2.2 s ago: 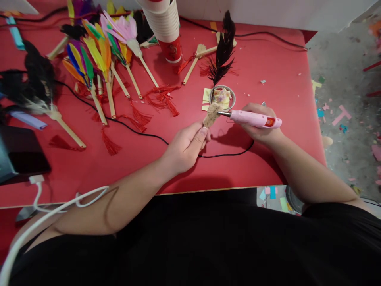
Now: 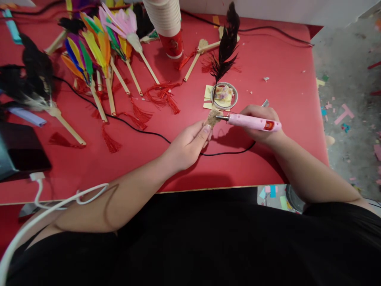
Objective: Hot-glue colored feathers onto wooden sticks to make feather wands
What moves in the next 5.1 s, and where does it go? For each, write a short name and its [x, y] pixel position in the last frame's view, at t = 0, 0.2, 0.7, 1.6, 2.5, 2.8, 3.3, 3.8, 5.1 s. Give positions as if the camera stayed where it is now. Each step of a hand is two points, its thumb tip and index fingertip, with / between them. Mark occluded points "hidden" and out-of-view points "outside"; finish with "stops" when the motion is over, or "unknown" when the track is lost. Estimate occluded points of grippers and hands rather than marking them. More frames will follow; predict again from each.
pink hot glue gun: [251, 122] [252, 121] [253, 123] [254, 126] [254, 127] [254, 126] [258, 127] [260, 128] [261, 129]
wooden stick with paddle head: [211, 121] [211, 121] [212, 123] [212, 128] [212, 130] [213, 128] [215, 129] [217, 132] [217, 135]
left hand: [216, 122]/[206, 141] [215, 123]/[206, 142] [214, 127]/[203, 142] [212, 130]/[207, 141] [210, 132]/[208, 139] [210, 132]/[208, 142] [213, 134]/[207, 144] [214, 136]/[209, 146] [216, 138]/[208, 150]
right hand: [234, 122]/[237, 124] [233, 122]/[237, 123] [234, 121]/[239, 124] [238, 122]/[239, 125] [235, 124]/[239, 125] [236, 127]/[239, 125] [239, 129]/[245, 125] [238, 125]/[246, 126] [244, 116]/[248, 124]

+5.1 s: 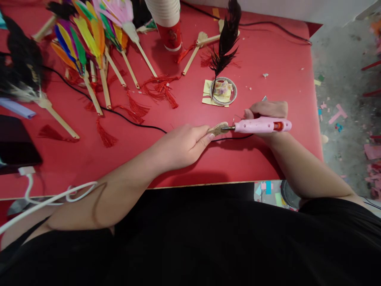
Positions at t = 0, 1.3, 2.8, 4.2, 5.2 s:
pink hot glue gun: [259, 126] [268, 125] [262, 124] stops
left hand: [214, 134]/[207, 145] [216, 133]/[213, 141] [214, 134]/[206, 145] stops
right hand: [243, 112]/[247, 120] [247, 116]/[256, 122] [244, 111]/[253, 120] [245, 110]/[250, 118] [247, 108]/[254, 121]

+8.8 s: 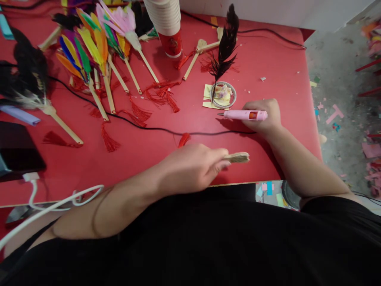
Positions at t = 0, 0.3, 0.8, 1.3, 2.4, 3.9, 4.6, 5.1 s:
pink hot glue gun: [244, 115] [274, 110] [264, 121] [258, 120] [252, 120] [256, 120] [256, 123] [257, 123]
wooden stick with paddle head: [233, 158] [215, 125] [214, 121] [214, 120] [216, 123] [216, 122] [218, 132] [219, 133]
left hand: [222, 153]/[219, 157] [216, 129]/[207, 145] [218, 124]/[211, 140] [218, 121]/[217, 135] [213, 127]/[210, 142] [211, 128]/[208, 139] [211, 137]/[206, 145] [214, 137]/[209, 146]
right hand: [238, 110]/[247, 114] [255, 105]/[256, 110] [243, 115]/[248, 120] [243, 117]/[247, 121] [231, 116]/[240, 120] [238, 119]/[241, 121] [234, 124]/[243, 125] [235, 122]/[245, 124]

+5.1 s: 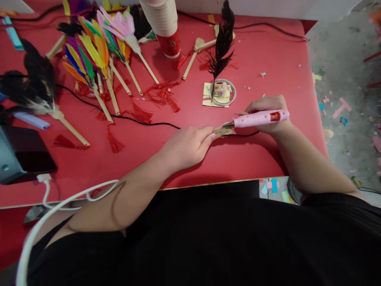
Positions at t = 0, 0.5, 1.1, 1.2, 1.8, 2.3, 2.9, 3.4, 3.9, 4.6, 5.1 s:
pink hot glue gun: [258, 119] [256, 124] [251, 104] [255, 105] [249, 117] [249, 119] [242, 124] [243, 126] [244, 127] stops
wooden stick with paddle head: [220, 131] [217, 125] [207, 109] [207, 109] [212, 115] [212, 118] [209, 114] stops
left hand: [214, 135]/[210, 144] [211, 129]/[205, 141] [208, 112]/[202, 129] [209, 110]/[202, 128] [210, 120]/[207, 134] [209, 123]/[208, 135] [211, 116]/[207, 130] [213, 114]/[205, 132] [214, 114]/[205, 133] stops
right hand: [235, 119]/[246, 121] [246, 128]/[238, 124] [241, 122]/[238, 112] [243, 122]/[239, 111] [235, 131]/[234, 125] [233, 127]/[234, 127] [235, 128]/[240, 128] [239, 131]/[240, 129] [238, 130]/[240, 127] [238, 128]/[238, 126] [237, 127]/[237, 124]

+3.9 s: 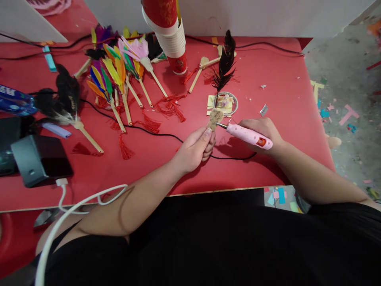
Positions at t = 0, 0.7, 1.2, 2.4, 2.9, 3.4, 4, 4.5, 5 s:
left hand: [217, 125]/[209, 142] [218, 125]/[209, 143] [219, 126]/[209, 144] [218, 129]/[210, 146] [220, 129]/[211, 147] stops
right hand: [241, 138]/[242, 136] [240, 136]/[240, 135] [239, 135]/[240, 133] [240, 132]/[239, 132] stops

